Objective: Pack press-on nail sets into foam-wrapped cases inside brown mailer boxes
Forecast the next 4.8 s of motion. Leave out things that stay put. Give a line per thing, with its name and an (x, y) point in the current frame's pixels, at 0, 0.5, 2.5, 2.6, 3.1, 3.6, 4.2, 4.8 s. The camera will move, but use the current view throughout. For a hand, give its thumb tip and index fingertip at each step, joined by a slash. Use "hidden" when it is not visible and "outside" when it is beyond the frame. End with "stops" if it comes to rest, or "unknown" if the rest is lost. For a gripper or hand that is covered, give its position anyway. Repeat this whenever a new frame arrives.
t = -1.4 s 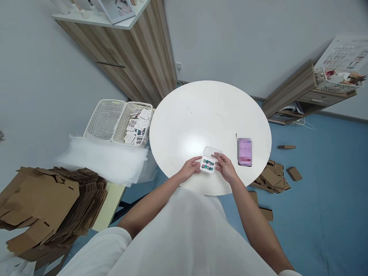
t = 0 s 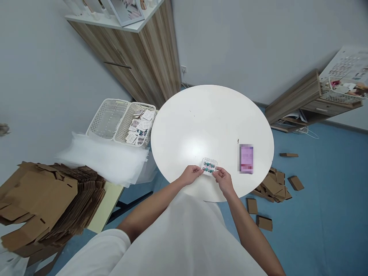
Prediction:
clear plastic case of press-on nails: (209, 167) (195, 162) (162, 136) stops
white foam sheet: (106, 158) (106, 158) (106, 158) (106, 158) (106, 158) (106, 158) (100, 157) (98, 159)
left hand: (204, 171)/(202, 176) (189, 168)/(189, 161) (157, 157)/(151, 148) (156, 161)/(150, 153) (140, 173)/(139, 168) (126, 172)/(125, 168) (116, 168)/(118, 168) (111, 173)/(112, 173)
right hand: (213, 172)/(214, 169) (200, 166)/(203, 160) (164, 153)/(173, 142) (164, 155)/(173, 145) (146, 169)/(147, 162) (127, 170)/(130, 159) (117, 181)/(113, 171) (111, 167)/(123, 155)

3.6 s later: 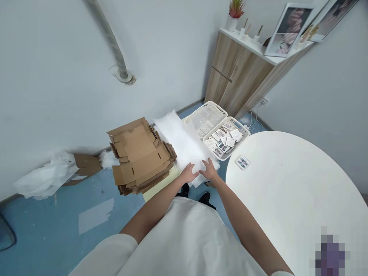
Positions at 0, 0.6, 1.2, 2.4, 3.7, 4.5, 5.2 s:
white foam sheet: (185, 146) (183, 144) (185, 146) (211, 142) (255, 191) (250, 188) (253, 193)
left hand: (199, 173)/(195, 166) (190, 162)/(189, 161) (187, 165)/(189, 166) (200, 162)/(197, 157) (256, 207)/(255, 199) (256, 206)/(257, 194) (236, 168)/(235, 158)
right hand: (199, 171)/(202, 161) (190, 176)/(189, 164) (193, 161)/(201, 155) (225, 161)/(231, 153) (271, 240)/(272, 229) (272, 223)/(272, 214) (242, 176)/(246, 167)

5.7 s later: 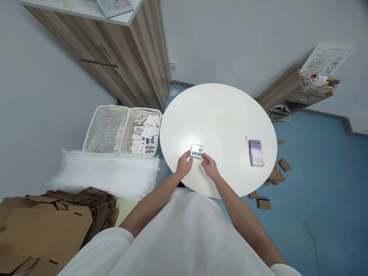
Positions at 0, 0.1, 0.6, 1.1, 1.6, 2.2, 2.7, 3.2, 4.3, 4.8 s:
clear plastic case of press-on nails: (197, 151) (204, 156) (219, 170) (221, 172) (221, 172) (219, 172) (220, 173) (223, 175) (221, 171) (219, 170)
white foam sheet: (209, 147) (209, 147) (209, 147) (209, 147) (208, 151) (207, 150) (208, 150) (207, 153) stops
left hand: (191, 158)/(190, 150) (197, 163)/(197, 155) (210, 176)/(213, 169) (211, 186)/(210, 178) (208, 179)/(209, 179) (206, 171)/(208, 168) (214, 180)/(215, 174) (217, 174)/(215, 171) (210, 169)/(209, 160) (213, 177)/(215, 167)
right hand: (203, 163)/(202, 154) (210, 166)/(209, 157) (223, 177)/(220, 169) (218, 182)/(218, 181) (224, 186)/(223, 180) (226, 173)/(222, 170) (221, 178)/(220, 174) (225, 174)/(223, 173) (226, 170)/(223, 165) (221, 176)/(218, 169)

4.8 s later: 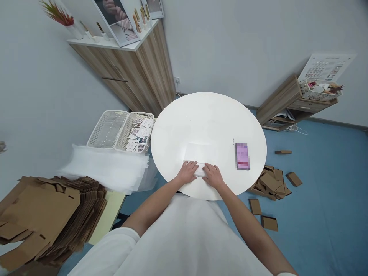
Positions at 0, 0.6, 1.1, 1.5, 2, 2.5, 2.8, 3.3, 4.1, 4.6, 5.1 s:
left hand: (196, 177)/(199, 168) (197, 180)/(199, 170) (197, 179)/(199, 170) (197, 178)/(200, 170) (203, 182)/(202, 168) (198, 182)/(199, 175) (189, 173)/(178, 167) (195, 172)/(194, 172) (199, 175)/(201, 168) (199, 174)/(200, 163) (197, 173)/(196, 169)
right hand: (205, 178)/(202, 170) (204, 180)/(203, 171) (210, 173)/(218, 165) (211, 170)/(212, 171) (205, 169)/(203, 166) (204, 175)/(201, 165) (203, 175)/(201, 166) (202, 175)/(200, 167) (203, 170)/(203, 165) (202, 180)/(199, 167) (204, 167)/(202, 171)

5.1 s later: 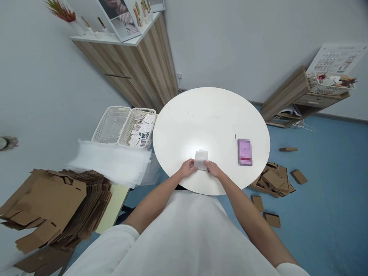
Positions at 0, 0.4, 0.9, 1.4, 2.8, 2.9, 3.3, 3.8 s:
clear plastic case of press-on nails: (201, 161) (201, 159) (200, 159) (196, 156) (161, 131) stops
white foam sheet: (201, 159) (201, 159) (200, 158) (196, 155) (161, 131) stops
left hand: (198, 168)/(197, 164) (197, 162)/(196, 161) (196, 162)/(193, 160) (191, 161)/(191, 157) (161, 145)/(158, 135) (161, 146)/(159, 136) (162, 156)/(161, 150) (146, 178)/(146, 173)
right hand: (205, 163)/(203, 166) (205, 159)/(206, 160) (205, 162)/(208, 157) (202, 162)/(202, 156) (164, 139)/(170, 132) (165, 141)/(171, 134) (169, 152)/(174, 146) (156, 171)/(155, 168)

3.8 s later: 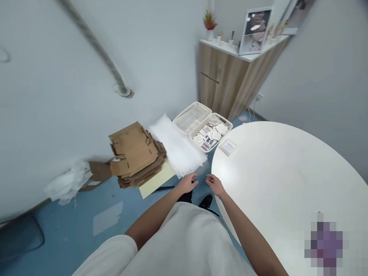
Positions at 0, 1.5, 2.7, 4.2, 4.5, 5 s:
flat brown cardboard mailer box: (132, 150) (133, 147) (247, 197) (253, 195) stops
left hand: (198, 181)/(198, 176) (136, 166)/(139, 166) (223, 185)/(224, 180) (234, 205)/(245, 201) (237, 204)/(250, 195) (240, 206)/(257, 190)
right hand: (207, 181)/(206, 176) (145, 146)/(149, 144) unknown

